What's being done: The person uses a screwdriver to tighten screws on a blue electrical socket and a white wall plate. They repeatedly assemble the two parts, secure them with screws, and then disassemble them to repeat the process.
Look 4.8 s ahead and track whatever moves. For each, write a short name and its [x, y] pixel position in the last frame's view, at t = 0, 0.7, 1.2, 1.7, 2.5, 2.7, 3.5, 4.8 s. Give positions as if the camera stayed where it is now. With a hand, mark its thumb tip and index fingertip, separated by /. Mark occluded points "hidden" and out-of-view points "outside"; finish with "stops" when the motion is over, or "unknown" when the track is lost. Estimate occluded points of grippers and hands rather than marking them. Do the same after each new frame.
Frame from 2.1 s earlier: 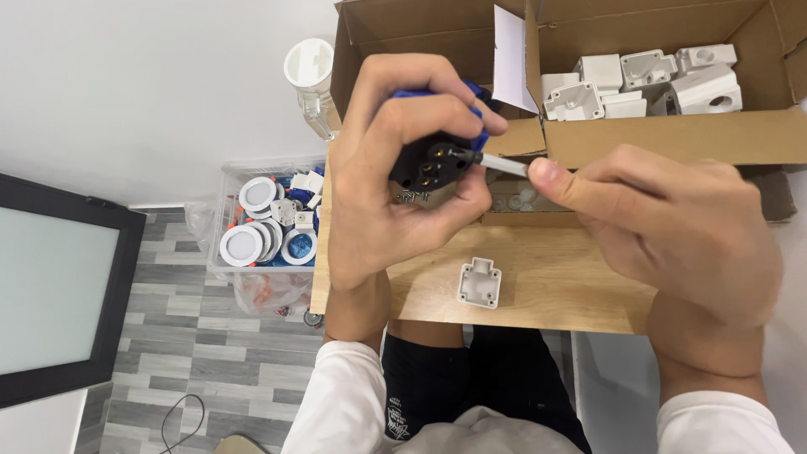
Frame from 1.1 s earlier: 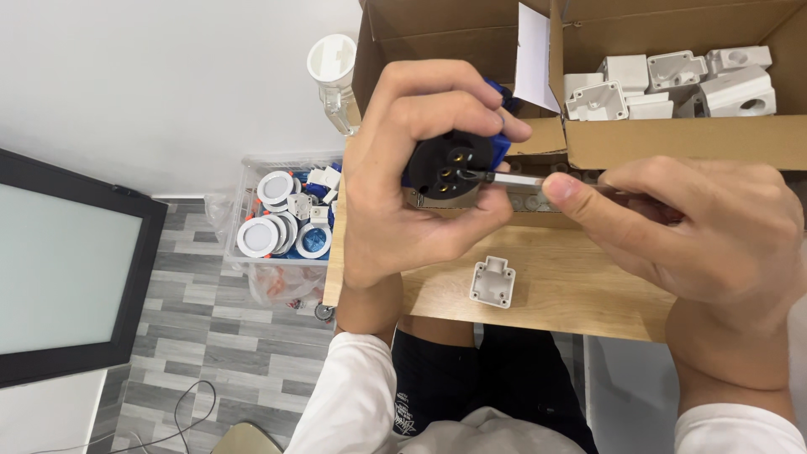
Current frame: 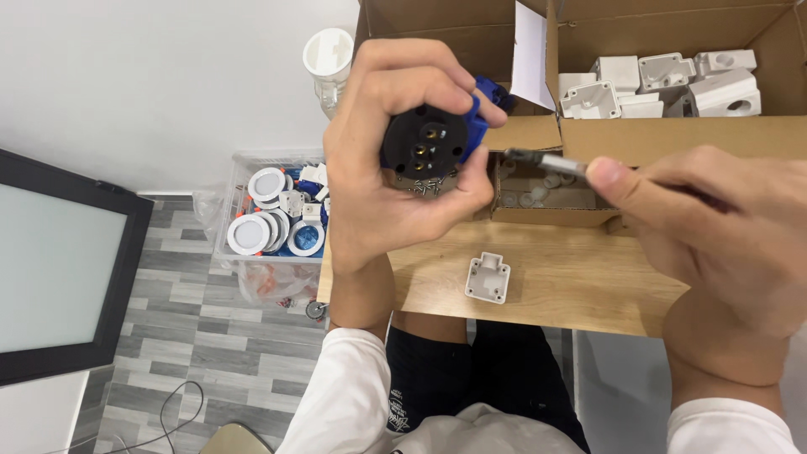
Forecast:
blue electrical socket with flip lid and black back: [432, 139] [460, 143] [448, 173] [476, 154] [553, 136] [552, 154] [563, 162] [537, 138]
screwdriver with orange handle: [646, 182] [611, 190] [583, 208] [696, 168] [631, 176] [641, 183] [723, 99] [635, 154]
left hand: [484, 139]/[461, 100] [497, 153]/[494, 99] [510, 179]/[486, 138] [514, 209]/[512, 102] [511, 85]/[587, 75] [513, 92]/[600, 117] [527, 100]/[613, 142] [516, 108]/[579, 79]
right hand: [631, 167]/[601, 162] [580, 163]/[560, 182] [556, 211]/[522, 194] [647, 153]/[649, 122] [543, 183]/[587, 104] [525, 207]/[587, 115] [715, 106]/[636, 102] [511, 175]/[582, 83]

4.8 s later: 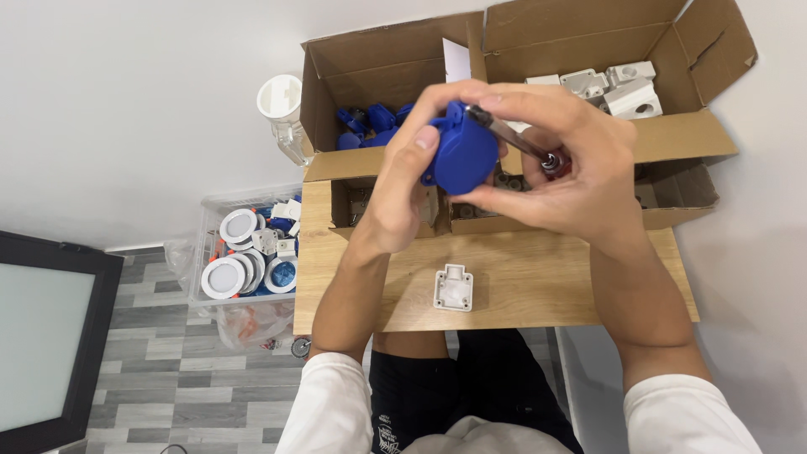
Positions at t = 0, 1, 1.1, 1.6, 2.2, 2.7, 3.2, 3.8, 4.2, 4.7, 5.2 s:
blue electrical socket with flip lid and black back: [462, 154] [476, 161] [475, 165] [463, 147] [406, 128] [380, 125] hidden hidden hidden hidden hidden
screwdriver with orange handle: [545, 159] [578, 159] [582, 162] [580, 154] [521, 150] [435, 260] [458, 264] [529, 183] [590, 179] [606, 191] [597, 198]
white plastic socket housing: [454, 289] [454, 289] [454, 289] [454, 289] [454, 289] [454, 289] [456, 296] [464, 176] [490, 159] [491, 177] [474, 192]
left hand: [432, 131]/[488, 101] [515, 202]/[470, 88] [506, 233]/[455, 74] [481, 181]/[451, 109] [430, 139]/[430, 112] [387, 124]/[382, 115] [339, 81]/[328, 87] [399, 128]/[403, 74] [456, 161]/[481, 96] [430, 188]/[456, 124] [443, 204]/[462, 138]
right hand: [449, 189]/[491, 105] [508, 154]/[521, 127] [508, 157]/[518, 131] [512, 149]/[515, 98] [451, 150]/[469, 92] [402, 288]/[427, 277] [449, 323]/[460, 286] [478, 212]/[450, 142] [489, 202]/[519, 114] [495, 217]/[527, 127] [483, 222]/[505, 143]

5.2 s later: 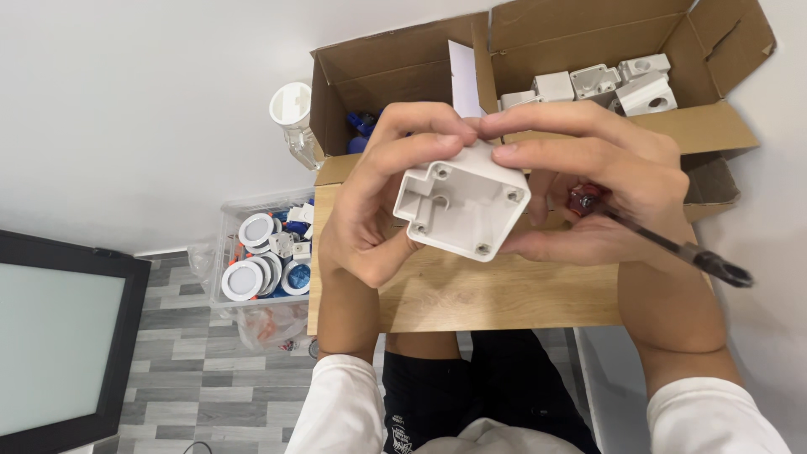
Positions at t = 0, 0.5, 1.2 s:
screwdriver with orange handle: [593, 203] [571, 199] [549, 190]
white plastic socket housing: [463, 202] [475, 175] [466, 154]
left hand: [438, 212]/[454, 148] [485, 192]/[479, 131] [468, 180]/[482, 117]
right hand: [481, 228]/[499, 150] [485, 213]/[489, 107] [469, 197]/[473, 103]

